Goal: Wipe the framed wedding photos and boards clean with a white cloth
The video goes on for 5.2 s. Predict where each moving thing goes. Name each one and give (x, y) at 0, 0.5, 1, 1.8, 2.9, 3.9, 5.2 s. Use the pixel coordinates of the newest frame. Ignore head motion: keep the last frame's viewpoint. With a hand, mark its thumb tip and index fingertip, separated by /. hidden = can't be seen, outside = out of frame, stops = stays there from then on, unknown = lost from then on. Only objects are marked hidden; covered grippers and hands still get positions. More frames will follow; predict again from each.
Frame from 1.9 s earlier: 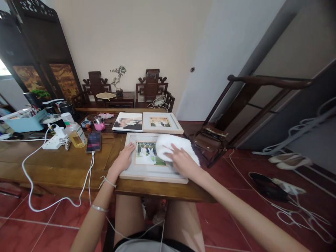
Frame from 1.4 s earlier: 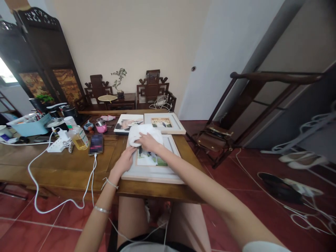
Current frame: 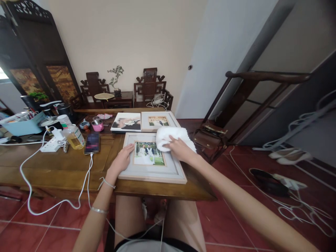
white cloth: (173, 139) (179, 153) (177, 163) (163, 156) (167, 161) (168, 144) (161, 165)
right hand: (176, 150)/(162, 148) (182, 166)/(165, 160) (171, 175)/(159, 173) (164, 169)/(148, 166) (172, 172)/(155, 172) (167, 155)/(155, 150) (163, 177)/(147, 178)

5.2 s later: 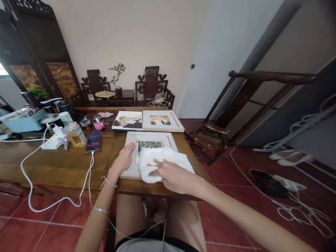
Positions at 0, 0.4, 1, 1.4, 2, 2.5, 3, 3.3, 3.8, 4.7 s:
white cloth: (164, 164) (156, 136) (161, 161) (163, 132) (171, 134) (189, 164) (177, 138) (190, 164) (165, 164) (150, 157)
right hand: (165, 176)/(148, 176) (152, 147)/(142, 143) (161, 176)/(147, 174) (165, 141)/(152, 138) (170, 140)/(160, 141) (197, 178)/(177, 178) (177, 149)/(165, 147) (192, 180)/(173, 178) (162, 179)/(149, 175) (141, 169)/(134, 166)

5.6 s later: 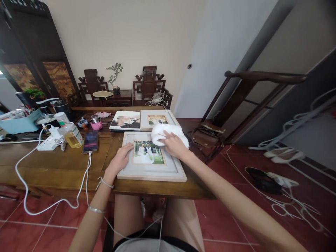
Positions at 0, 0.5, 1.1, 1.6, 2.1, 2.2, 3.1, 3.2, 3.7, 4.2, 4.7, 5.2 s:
white cloth: (169, 136) (176, 162) (167, 146) (165, 141) (169, 165) (165, 165) (156, 162) (154, 151) (145, 145) (172, 147) (179, 152) (177, 143)
left hand: (125, 154)/(135, 147) (125, 154)/(135, 146) (125, 154)/(135, 147) (127, 153)/(135, 146) (126, 153)/(134, 145) (126, 154)/(135, 146) (127, 153)/(134, 145) (127, 154)/(134, 145) (126, 148)/(128, 136) (127, 154)/(135, 146) stops
right hand: (168, 146)/(158, 142) (180, 177)/(163, 175) (168, 160)/(155, 158) (163, 152)/(152, 147) (174, 178)/(157, 180) (170, 177)/(154, 178) (160, 173)/(144, 174) (155, 163)/(142, 160) (140, 157)/(132, 155) (174, 158)/(161, 156) (185, 167)/(168, 164) (179, 154)/(166, 149)

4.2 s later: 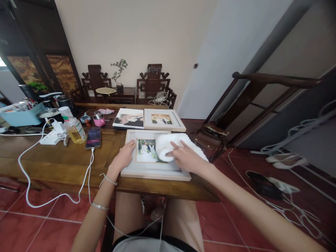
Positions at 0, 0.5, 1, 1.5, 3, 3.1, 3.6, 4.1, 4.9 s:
white cloth: (177, 147) (183, 152) (182, 143) (192, 163) (153, 165) (163, 165) (163, 129) (160, 132) (188, 158)
right hand: (178, 158)/(165, 155) (189, 168)/(171, 163) (183, 154)/(170, 149) (195, 177)/(175, 174) (143, 179)/(134, 175) (156, 182)/(143, 176) (164, 142)/(153, 135) (161, 140)/(152, 139) (193, 172)/(174, 167)

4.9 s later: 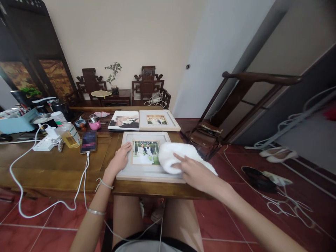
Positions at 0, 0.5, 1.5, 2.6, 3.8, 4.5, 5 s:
white cloth: (183, 158) (174, 143) (149, 132) hidden (179, 139) (166, 166) (160, 137)
right hand: (188, 172)/(169, 167) (175, 155)/(163, 152) (144, 138)/(138, 136) unknown

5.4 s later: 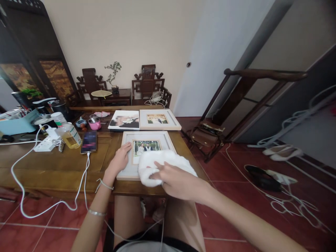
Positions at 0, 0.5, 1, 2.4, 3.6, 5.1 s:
white cloth: (164, 167) (154, 139) (155, 162) (183, 162) (170, 133) (170, 138)
right hand: (167, 181)/(151, 181) (152, 150)/(140, 147) (160, 177)/(140, 175) (190, 182)/(170, 178) (171, 137)/(164, 140) (170, 150)/(160, 146)

